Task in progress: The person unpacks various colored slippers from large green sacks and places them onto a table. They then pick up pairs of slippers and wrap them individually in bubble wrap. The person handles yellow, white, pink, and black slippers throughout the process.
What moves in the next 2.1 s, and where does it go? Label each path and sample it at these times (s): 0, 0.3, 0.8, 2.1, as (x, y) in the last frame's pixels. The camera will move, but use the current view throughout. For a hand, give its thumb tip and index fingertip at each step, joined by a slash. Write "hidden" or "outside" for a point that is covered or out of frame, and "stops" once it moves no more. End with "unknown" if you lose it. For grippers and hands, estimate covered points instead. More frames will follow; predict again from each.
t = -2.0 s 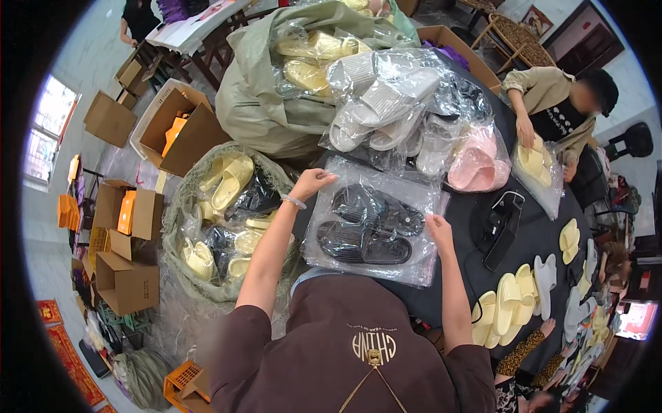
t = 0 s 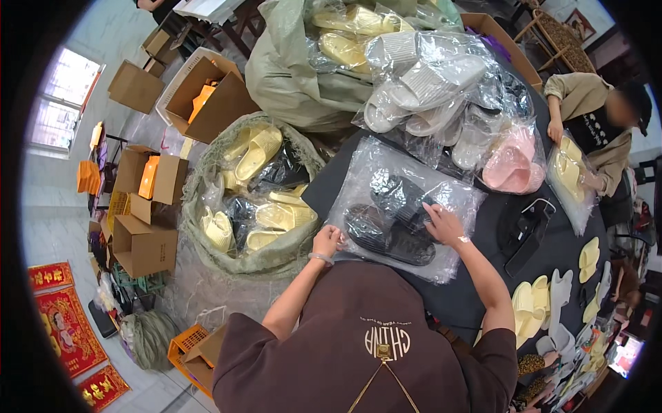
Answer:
clear plastic bag: (403, 209) (402, 209) (404, 208) (422, 201)
left hand: (336, 230)/(337, 233) (334, 230)/(329, 228) (345, 230)/(347, 207) (359, 201)/(370, 189)
right hand: (428, 226)/(426, 206) (421, 221)/(421, 208) (396, 226)/(406, 209) (405, 216)/(411, 212)

